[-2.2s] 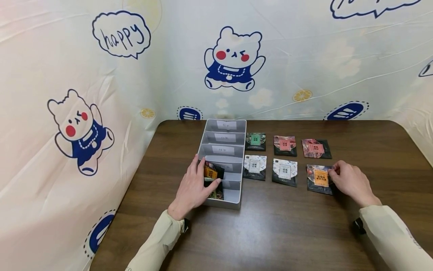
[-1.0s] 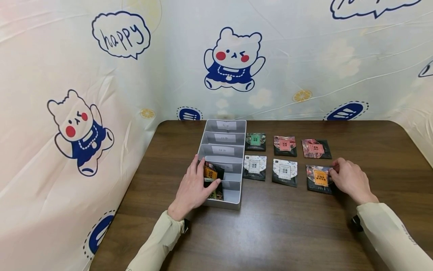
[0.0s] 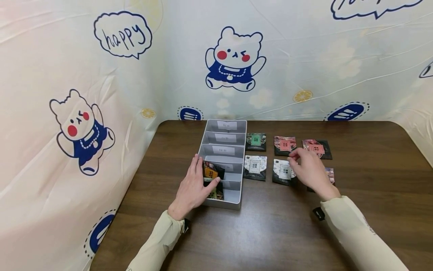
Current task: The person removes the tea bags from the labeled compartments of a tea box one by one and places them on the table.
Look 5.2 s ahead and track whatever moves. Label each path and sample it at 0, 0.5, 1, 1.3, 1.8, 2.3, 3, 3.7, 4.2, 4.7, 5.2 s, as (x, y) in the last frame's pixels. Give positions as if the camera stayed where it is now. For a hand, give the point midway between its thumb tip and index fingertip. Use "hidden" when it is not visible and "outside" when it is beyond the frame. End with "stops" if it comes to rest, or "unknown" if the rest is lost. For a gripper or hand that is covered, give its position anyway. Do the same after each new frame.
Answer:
orange-label tea bag: (213, 172) (213, 172) (213, 172) (212, 172) (212, 172) (212, 172) (212, 172) (216, 168) (219, 165) (223, 162) (231, 156)
right hand: (284, 158) (241, 162) (217, 172) (217, 171) (218, 172) (216, 171) (216, 171) (222, 168) (224, 164) (228, 158) (239, 150)

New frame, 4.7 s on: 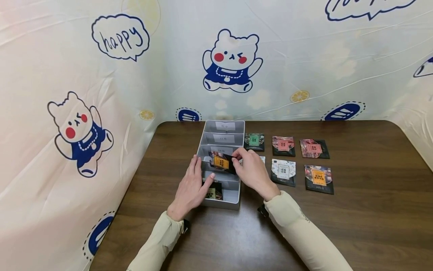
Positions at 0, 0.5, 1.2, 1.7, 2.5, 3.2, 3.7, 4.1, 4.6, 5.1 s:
orange-label tea bag: (221, 162) (229, 156) (250, 156) (263, 160) (263, 180) (258, 193) (255, 196) stops
right hand: (226, 158) (237, 150) (260, 148) (272, 150) (269, 169) (263, 184) (262, 189) stops

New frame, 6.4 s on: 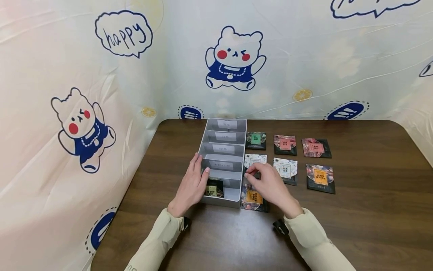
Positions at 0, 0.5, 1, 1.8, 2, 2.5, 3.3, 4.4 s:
pale green-label tea bag: (213, 189) (213, 189) (212, 190) (212, 191) (212, 192) (212, 192) (213, 192) (225, 186)
right hand: (239, 176) (219, 183) (214, 185) (211, 188) (211, 189) (211, 189) (213, 188) (228, 177)

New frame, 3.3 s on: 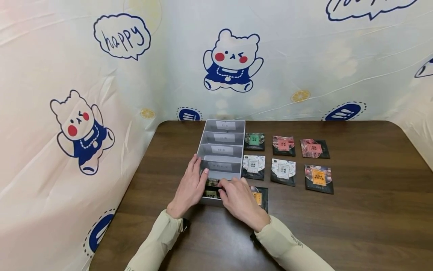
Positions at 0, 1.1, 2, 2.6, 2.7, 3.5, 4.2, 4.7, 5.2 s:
pale green-label tea bag: (211, 193) (223, 187) (229, 177) (238, 176) (239, 176) (253, 178) (273, 183) (283, 188) (287, 195)
right hand: (212, 189) (226, 177) (235, 167) (243, 165) (244, 165) (258, 167) (279, 172) (289, 176) (293, 184)

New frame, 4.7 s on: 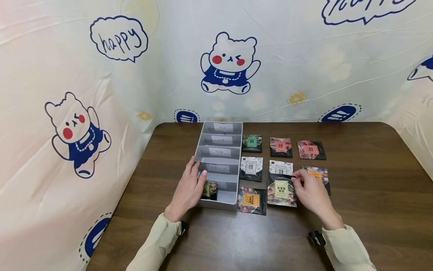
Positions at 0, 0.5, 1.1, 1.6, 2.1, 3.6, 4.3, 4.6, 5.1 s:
pale green-label tea bag: (281, 190) (284, 196) (284, 202) stops
right hand: (287, 178) (290, 185) (290, 193) (289, 195) (291, 195) (288, 190) (253, 177) (234, 182) (213, 186)

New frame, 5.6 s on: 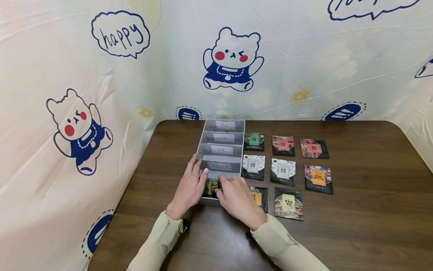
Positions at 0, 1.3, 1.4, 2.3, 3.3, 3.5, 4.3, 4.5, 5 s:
pale green-label tea bag: (211, 188) (209, 189) (209, 189) (208, 189) (212, 188) (214, 187) (221, 184) (223, 182) (224, 178)
right hand: (210, 184) (206, 185) (206, 185) (207, 188) (213, 186) (216, 185) (225, 182) (226, 180) (228, 176)

